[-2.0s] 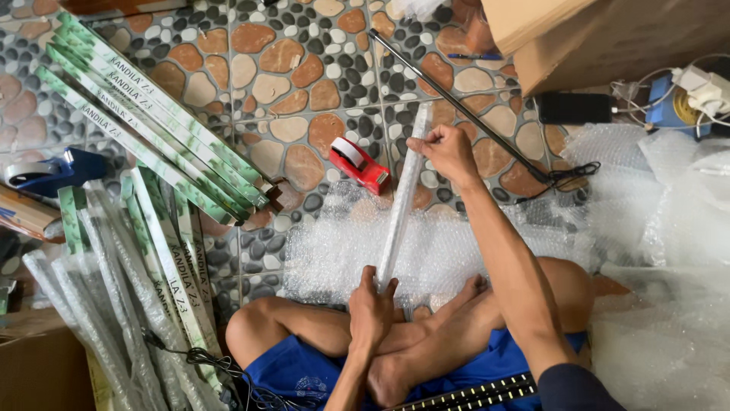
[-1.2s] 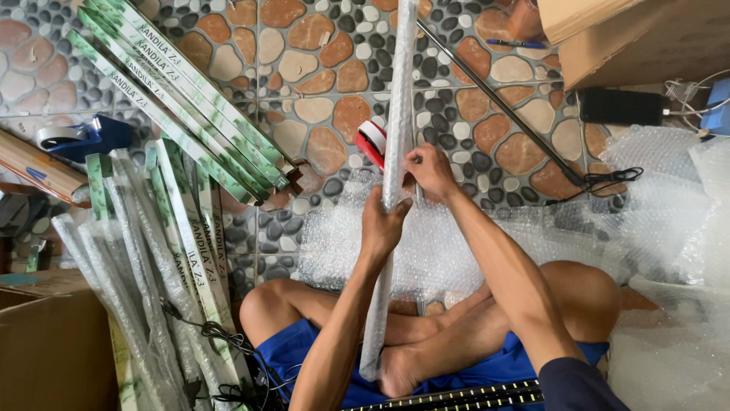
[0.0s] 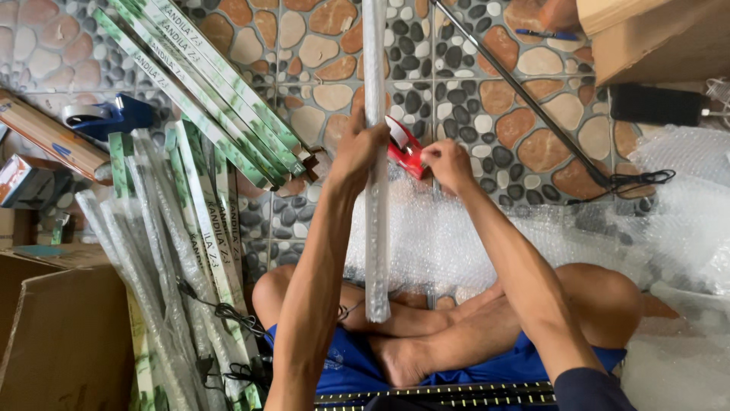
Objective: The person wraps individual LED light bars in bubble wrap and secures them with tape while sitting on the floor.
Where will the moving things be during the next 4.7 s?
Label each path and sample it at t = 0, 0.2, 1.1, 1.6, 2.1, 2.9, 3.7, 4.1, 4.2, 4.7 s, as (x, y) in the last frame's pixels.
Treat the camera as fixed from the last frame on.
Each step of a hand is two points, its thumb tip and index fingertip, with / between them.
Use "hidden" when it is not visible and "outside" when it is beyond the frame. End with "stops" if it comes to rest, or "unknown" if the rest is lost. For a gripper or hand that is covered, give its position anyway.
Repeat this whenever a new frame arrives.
bubble-wrapped LED light bar: (375, 148) (371, 121) (378, 131) (363, 136) (355, 150) (152, 321) (155, 297) stops
black LED light bar: (516, 87) (516, 87) (516, 87) (516, 87) (516, 87) (516, 87) (522, 85) (606, 79) (574, 135) (502, 255)
left hand: (391, 133)/(386, 114) (388, 118)/(379, 88) (389, 127)/(390, 96) (377, 123)/(370, 106) (378, 126)/(374, 146) (161, 289)/(111, 286) (238, 264)/(200, 261) (517, 218)/(505, 169) (611, 174)/(573, 123) (385, 278)/(400, 269)
right hand: (418, 156)/(419, 152) (436, 158)/(435, 159) (432, 163)/(433, 168) (441, 183)/(445, 188) (381, 258)/(382, 227) (408, 256)/(416, 215) (580, 158)/(586, 148) (654, 200)/(665, 170) (572, 246)/(587, 189) (611, 220)/(591, 218)

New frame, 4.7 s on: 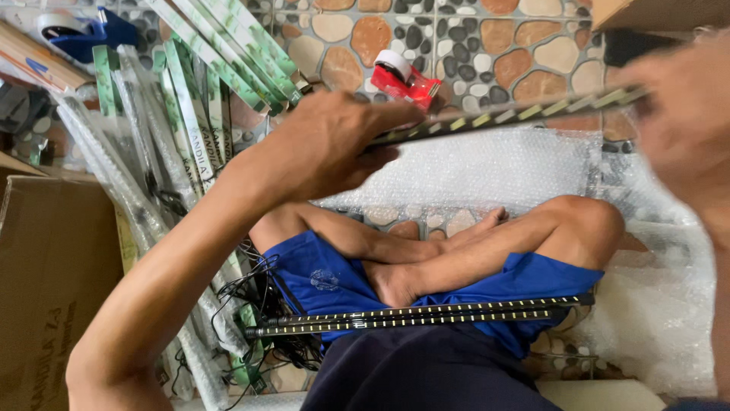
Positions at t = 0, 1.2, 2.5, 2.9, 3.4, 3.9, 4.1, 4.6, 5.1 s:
black LED light bar: (502, 116) (434, 156) (436, 167) (438, 149) (439, 138) (383, 156) (395, 144) (383, 150) (398, 147)
bubble wrap sheet: (456, 169) (456, 169) (443, 158) (444, 139) (445, 122) (393, 127) (400, 125) (388, 135) (409, 115)
left hand: (388, 152)/(403, 141) (397, 166)/(400, 154) (419, 176)/(399, 167) (419, 150)/(399, 145) (412, 161)/(410, 144) (374, 202)/(366, 197) (382, 215)/(379, 211) (369, 226)/(361, 209) (381, 238)/(394, 219)
right hand: (598, 119)/(581, 119) (450, 171)/(456, 160) (463, 180)/(473, 173) (449, 176)/(454, 156) (447, 157)/(449, 136) (453, 56)/(464, 39) (438, 97)/(433, 100) (456, 103)/(464, 104) (433, 63)/(446, 62)

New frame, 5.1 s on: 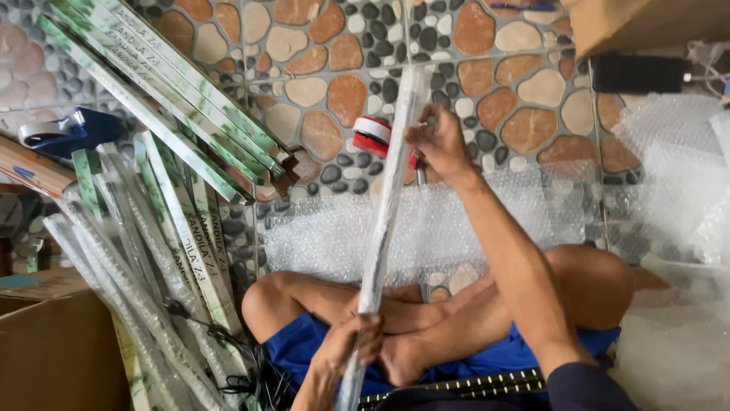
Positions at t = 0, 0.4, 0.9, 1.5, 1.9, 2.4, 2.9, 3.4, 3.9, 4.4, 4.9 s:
black LED light bar: (380, 240) (363, 248) (356, 232) (358, 216) (336, 162) (339, 154) (358, 183) (221, 242) (126, 353) (123, 349) (119, 343)
black LED light bar: (456, 382) (456, 382) (456, 382) (456, 382) (456, 382) (456, 382) (456, 382) (456, 382) (456, 382) (468, 384) (500, 259)
bubble wrap sheet: (380, 240) (363, 248) (356, 232) (358, 216) (336, 162) (338, 154) (357, 184) (222, 244) (125, 354) (123, 349) (119, 343)
left hand: (377, 325)/(389, 300) (378, 296)/(372, 301) (370, 270)/(364, 266) (373, 241)/(373, 240) (360, 149)/(350, 150) (354, 143)/(342, 146) (365, 233)/(391, 220) (210, 270)/(249, 270) (140, 377)/(116, 375) (301, 396)/(302, 387) (204, 334)/(222, 326)
right hand: (407, 140)/(422, 132) (406, 151)/(409, 141) (436, 165)/(444, 167) (376, 178)/(378, 157) (418, 150)/(418, 153) (371, 245)/(379, 235) (358, 318)/(369, 291) (365, 294)/(364, 263) (405, 294)/(412, 282) (495, 388)/(499, 367) (517, 279)/(552, 266)

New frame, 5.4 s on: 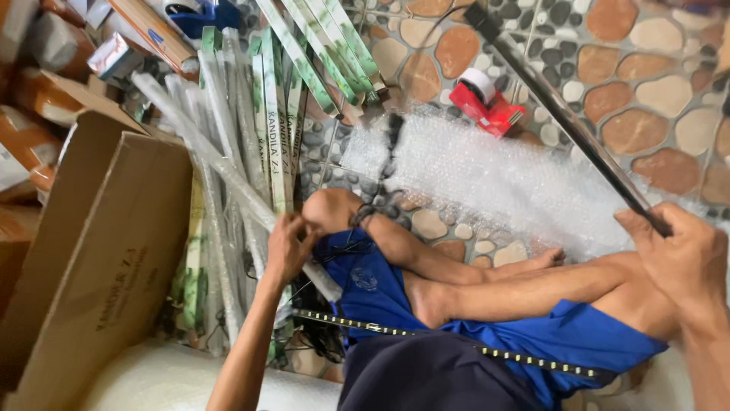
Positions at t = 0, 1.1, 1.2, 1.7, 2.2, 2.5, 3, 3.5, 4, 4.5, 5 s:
black LED light bar: (582, 135) (587, 127) (577, 123) (530, 206) (513, 193) (507, 174) (483, 182) (470, 182) (477, 186) stops
left hand: (324, 238)/(317, 237) (271, 227)/(280, 229) (282, 234)/(284, 231) (303, 185)/(249, 144) (340, 172)/(332, 173) (346, 134)/(343, 137) (309, 159)/(306, 160) (450, 190)/(454, 177) (457, 198)/(458, 180) (461, 181)/(453, 180) (469, 178)/(453, 180)
right hand: (620, 221)/(650, 244) (609, 241)/(636, 270) (608, 237)/(644, 268) (568, 231)/(596, 207) (513, 203)/(528, 197) (508, 188)/(523, 182) (491, 191)/(497, 182) (486, 195)/(496, 186) (493, 220)/(501, 199) (506, 187)/(508, 187) (514, 205)/(530, 195)

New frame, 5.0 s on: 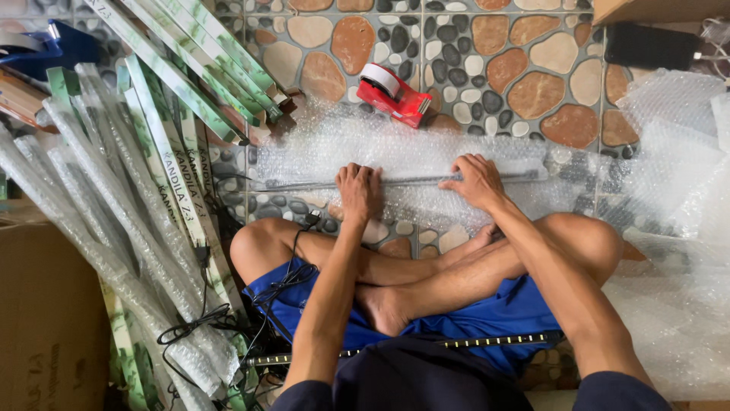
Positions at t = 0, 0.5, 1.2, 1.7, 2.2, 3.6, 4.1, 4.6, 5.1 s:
black LED light bar: (401, 180) (405, 169) (339, 182) (331, 218) (339, 221) (367, 162) (362, 161) (364, 101) (363, 106)
bubble wrap sheet: (401, 174) (406, 167) (340, 177) (330, 215) (338, 218) (367, 158) (361, 156) (362, 97) (362, 102)
left hand: (387, 175)/(373, 179) (398, 165)/(374, 162) (335, 209)/(322, 201) (333, 282)/(329, 277) (340, 275)/(330, 262) (384, 181)/(368, 174) (376, 161)/(383, 164) (386, 83)/(379, 94) (379, 88)/(380, 102)
right hand: (437, 190)/(451, 175) (424, 187)/(431, 167) (439, 111)/(449, 114) (410, 103)/(412, 108) (422, 111)/(426, 115) (428, 98)/(433, 105) (394, 105)/(407, 88) (425, 113)/(431, 111) (369, 184)/(378, 173)

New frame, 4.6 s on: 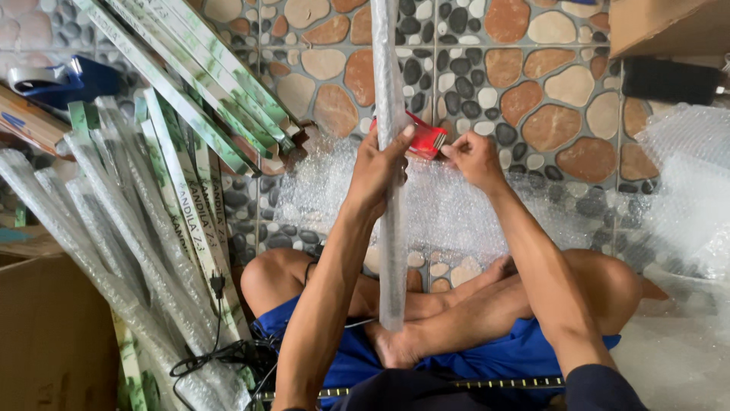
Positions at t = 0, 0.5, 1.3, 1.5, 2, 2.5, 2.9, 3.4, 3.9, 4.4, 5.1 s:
black LED light bar: (390, 148) (388, 151) (351, 149) (348, 140) (336, 164) (271, 124) outside (67, 383) (67, 383) (67, 383) hidden
black LED light bar: (422, 386) (422, 386) (422, 386) (422, 386) (422, 386) (422, 386) (446, 357) (459, 332) (490, 190) (472, 219) (429, 207)
bubble wrap sheet: (390, 148) (388, 151) (351, 149) (348, 140) (336, 164) (271, 124) outside (67, 383) (67, 383) (67, 383) hidden
left hand: (413, 132)/(405, 140) (407, 139)/(407, 150) (363, 111)/(362, 140) (361, 105)/(359, 136) (307, 149)/(366, 142) (305, 184)/(250, 160) (35, 352)/(8, 368) outside/(264, 395) (179, 335)/(179, 315) (242, 186)/(242, 194) (378, 215)/(380, 192)
right hand: (446, 148)/(452, 146) (391, 224)/(399, 211) (447, 149)/(452, 149) (458, 148)/(465, 154) (356, 322)/(356, 305) (408, 311)/(456, 306) (465, 372)/(470, 354) (610, 296)/(645, 299) (634, 234)/(671, 222) (498, 232)/(510, 220) (461, 225)/(472, 216)

